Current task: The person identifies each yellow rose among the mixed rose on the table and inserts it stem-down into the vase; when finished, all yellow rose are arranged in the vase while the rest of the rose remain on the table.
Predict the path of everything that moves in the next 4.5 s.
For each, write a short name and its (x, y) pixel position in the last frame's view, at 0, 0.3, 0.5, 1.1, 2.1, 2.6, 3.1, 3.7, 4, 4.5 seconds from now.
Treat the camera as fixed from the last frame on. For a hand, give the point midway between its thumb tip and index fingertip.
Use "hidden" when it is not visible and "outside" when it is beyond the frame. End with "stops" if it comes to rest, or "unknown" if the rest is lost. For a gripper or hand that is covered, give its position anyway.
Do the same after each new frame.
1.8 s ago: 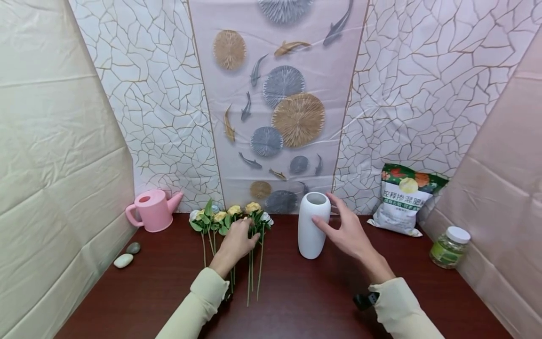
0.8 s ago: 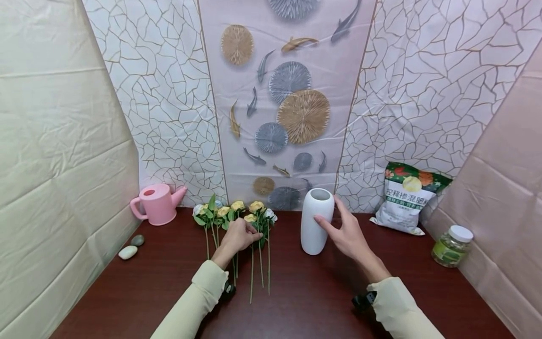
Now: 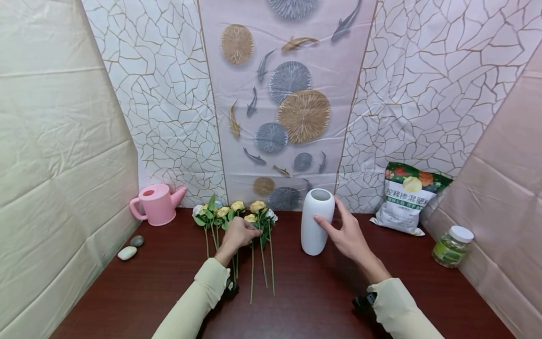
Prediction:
yellow rose: (257, 205) (260, 197) (260, 186) (252, 125) (330, 158) (337, 179) stops
left hand: (266, 232) (265, 223) (268, 214) (277, 162) (323, 186) (326, 192) (305, 190) (260, 224) (260, 238) (262, 249)

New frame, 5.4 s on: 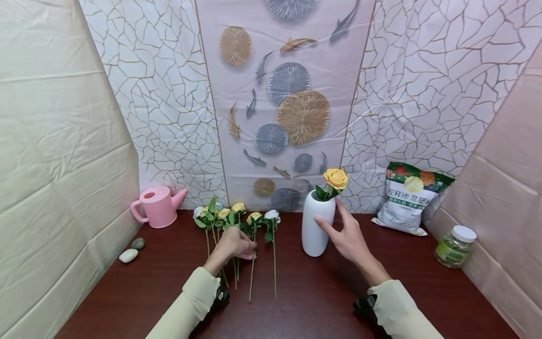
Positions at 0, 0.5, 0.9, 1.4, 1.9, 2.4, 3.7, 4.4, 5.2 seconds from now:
yellow rose: (254, 218) (254, 196) (261, 173) (258, 133) (248, 119) (302, 137) (315, 165) stops
left hand: (262, 244) (261, 227) (271, 210) (282, 172) (286, 154) (315, 178) (316, 186) (267, 204) (249, 237)

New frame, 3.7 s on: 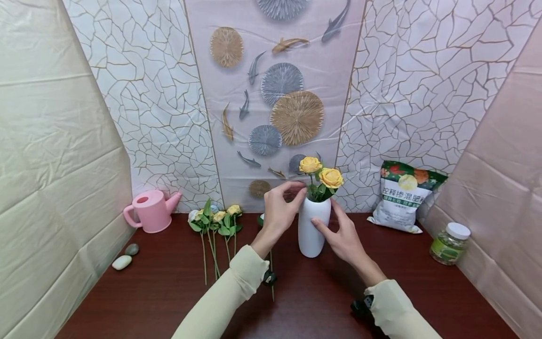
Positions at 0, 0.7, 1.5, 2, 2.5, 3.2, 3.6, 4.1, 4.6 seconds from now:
yellow rose: (234, 210) (234, 210) (234, 210) (235, 208) (242, 202) (252, 163) (244, 132) (248, 119) (270, 137)
left hand: (311, 187) (262, 205) (245, 240) (248, 240) (252, 235) (266, 210) (276, 180) (290, 165) (303, 178)

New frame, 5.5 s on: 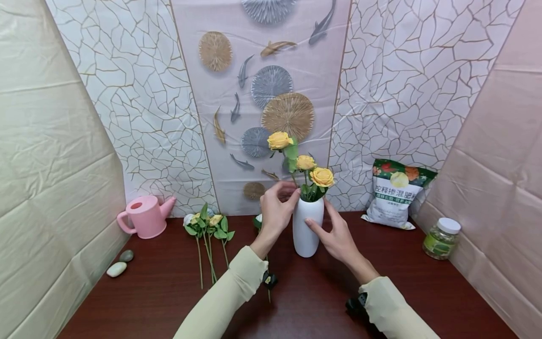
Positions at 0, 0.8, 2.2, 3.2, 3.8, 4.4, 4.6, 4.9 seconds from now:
yellow rose: (279, 141) (286, 165) (297, 173) stops
yellow rose: (215, 220) (215, 220) (215, 220) (215, 220) (215, 220) (217, 220) (223, 217) (230, 211)
left hand: (304, 187) (299, 179) (303, 187) (225, 220) (227, 235) (234, 244) (237, 242) (241, 238)

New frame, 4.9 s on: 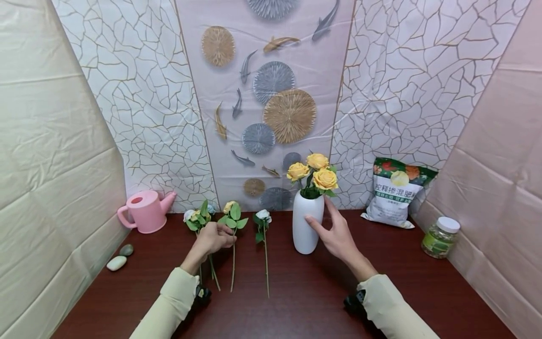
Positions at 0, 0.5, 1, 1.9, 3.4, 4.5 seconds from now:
yellow rose: (230, 207) (242, 186) (241, 169) (250, 126) (283, 153) (286, 171)
left hand: (241, 235) (249, 220) (256, 206) (277, 167) (304, 184) (300, 177)

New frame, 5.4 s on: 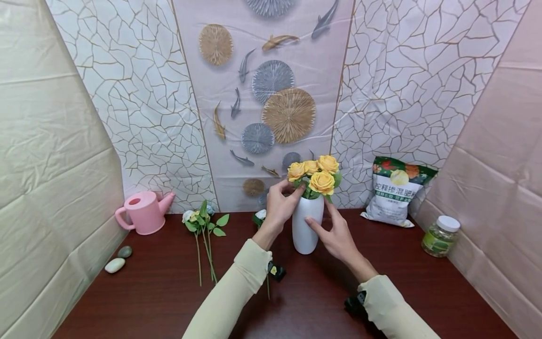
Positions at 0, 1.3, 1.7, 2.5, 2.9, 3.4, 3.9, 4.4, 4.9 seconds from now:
yellow rose: (193, 218) (193, 218) (193, 218) (195, 215) (207, 198) (227, 177) (223, 136) (229, 126) (277, 146)
left hand: (309, 187) (215, 211) (208, 224) (213, 229) (220, 219) (243, 204) (254, 161) (262, 151) (295, 168)

